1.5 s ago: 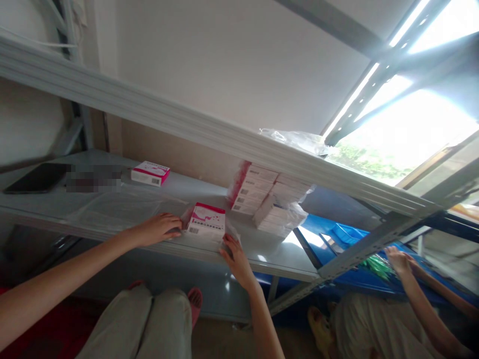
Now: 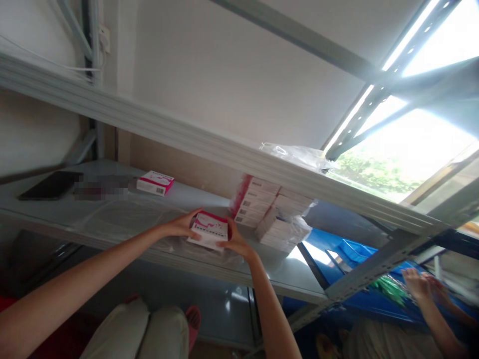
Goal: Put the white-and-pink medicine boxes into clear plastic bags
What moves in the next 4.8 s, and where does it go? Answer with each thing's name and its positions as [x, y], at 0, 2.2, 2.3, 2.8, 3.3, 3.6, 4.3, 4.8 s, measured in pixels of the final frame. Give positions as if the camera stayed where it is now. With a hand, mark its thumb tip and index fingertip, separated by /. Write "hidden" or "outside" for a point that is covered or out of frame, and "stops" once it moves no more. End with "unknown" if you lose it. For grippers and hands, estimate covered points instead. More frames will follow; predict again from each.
white-and-pink medicine box: [208, 230] [183, 193] [180, 192] [179, 190] stops
clear plastic bag: [208, 250] [208, 250] [208, 250] [208, 250] [208, 250] [208, 250] [208, 250] [217, 234]
left hand: [199, 240]/[205, 208] [161, 196]/[174, 179] [163, 195]/[172, 179] [166, 191]/[172, 180] [164, 191]/[169, 179] [164, 191]/[170, 181] [169, 202]/[171, 199] [192, 220]/[194, 222]
right hand: [217, 245]/[222, 218] [189, 202]/[190, 187] [187, 201]/[188, 185] [184, 199]/[186, 184] [180, 200]/[186, 182] [180, 199]/[185, 181] [200, 207]/[197, 200] [188, 227]/[193, 217]

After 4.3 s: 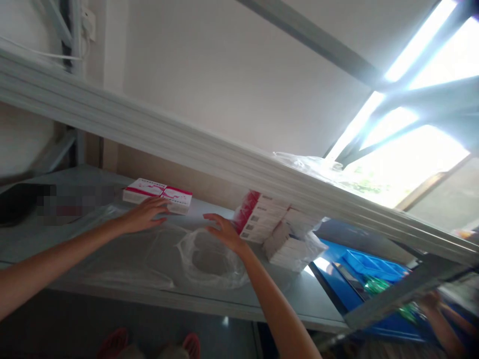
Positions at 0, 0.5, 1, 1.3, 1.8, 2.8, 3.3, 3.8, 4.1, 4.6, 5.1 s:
clear plastic bag: [212, 258] [233, 269] [242, 283] [244, 296] [247, 301] [268, 335] [271, 355] [274, 346] [249, 340] [257, 350] [238, 298]
left hand: [166, 220]/[169, 216] [198, 247]/[199, 248] [201, 278]/[201, 260] [204, 268]/[208, 254] [198, 266]/[197, 270] [205, 287]/[206, 275] [204, 284]/[205, 287] [198, 267]/[189, 266] [190, 254]/[179, 253] [192, 252]/[182, 249] [193, 258]/[182, 254]
right hand: [205, 228]/[201, 219] [193, 255]/[197, 241] [247, 251]/[232, 238] [255, 257]/[244, 244] [272, 263]/[265, 246] [310, 275]/[299, 276] [319, 283]/[309, 284] unknown

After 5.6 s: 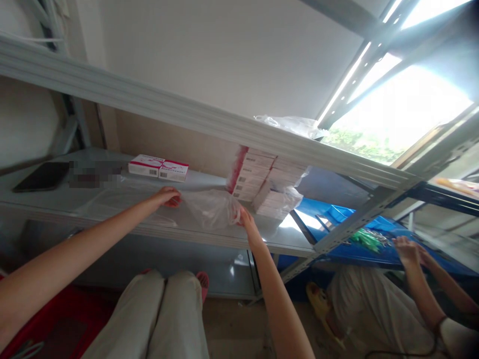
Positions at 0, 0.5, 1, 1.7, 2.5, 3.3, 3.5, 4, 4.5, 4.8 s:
clear plastic bag: [209, 207] [211, 208] [209, 210] [211, 210] [206, 214] [205, 216] [205, 217] [200, 212] [199, 214] [196, 213]
left hand: [184, 194]/[180, 196] [198, 213]/[202, 206] [197, 213]/[197, 210] [183, 201]/[187, 204] [174, 217]/[178, 217] [153, 221]/[167, 226] [156, 225]/[170, 229] [166, 234]/[186, 231] [163, 239]/[185, 234] [161, 241]/[181, 234]
right hand: [240, 208]/[235, 205] [229, 214]/[226, 213] [232, 217]/[228, 215] [239, 218]/[234, 217] [239, 220]/[235, 218] [242, 233]/[238, 233] [251, 244]/[239, 223] [184, 192]/[186, 189] [178, 189]/[177, 191] [181, 186]/[179, 187]

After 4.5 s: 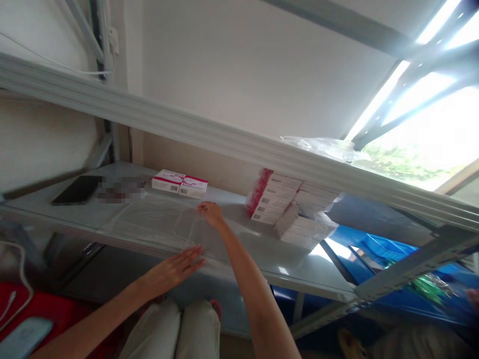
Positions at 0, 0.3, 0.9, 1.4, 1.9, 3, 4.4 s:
clear plastic bag: [218, 236] [216, 236] [178, 230] [153, 222] [147, 223] [144, 221] [155, 223]
left hand: [182, 265]/[205, 262] [181, 270]/[203, 264] [153, 248]/[148, 240] [117, 240]/[112, 241] [113, 233]/[118, 241] [117, 230]/[121, 240] [152, 209]/[154, 201]
right hand: [198, 208]/[197, 210] [201, 205]/[199, 206] [171, 185]/[170, 190] [144, 181]/[145, 185] [141, 190]/[143, 192] [137, 190]/[141, 191] [157, 212]/[165, 202]

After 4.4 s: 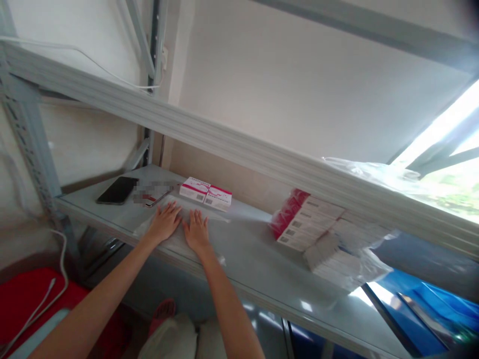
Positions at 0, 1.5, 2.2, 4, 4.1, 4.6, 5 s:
left hand: [179, 217]/[181, 208] [181, 214]/[182, 205] [180, 215]/[182, 205] [142, 225]/[135, 227] [139, 229]/[129, 235] [139, 241]/[131, 247] [141, 244]/[136, 243]
right hand: [184, 221]/[191, 211] [190, 214]/[197, 207] [180, 221]/[190, 205] [202, 256]/[212, 237] [202, 256]/[211, 238] [202, 257]/[210, 240] [202, 259]/[209, 244]

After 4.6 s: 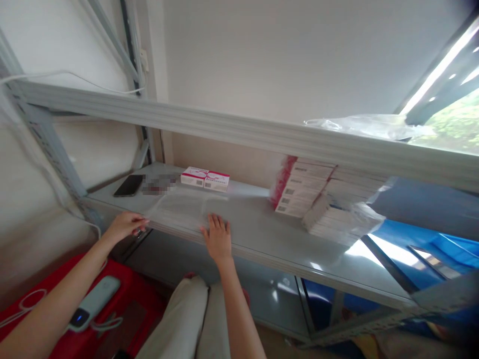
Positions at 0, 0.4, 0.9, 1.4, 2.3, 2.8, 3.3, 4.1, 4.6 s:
left hand: [150, 220]/[145, 226] [151, 221]/[149, 223] [148, 218]/[148, 217] [152, 217]/[150, 218] [154, 219]/[152, 217] [144, 211]/[144, 211] [148, 212]/[148, 214] stops
right hand: [202, 227]/[209, 215] [202, 228]/[208, 217] [203, 229]/[208, 218] [203, 229]/[208, 219] [214, 224]/[209, 224] [215, 225]/[210, 224] [168, 221]/[167, 212] [159, 216]/[157, 218] [155, 217]/[156, 213]

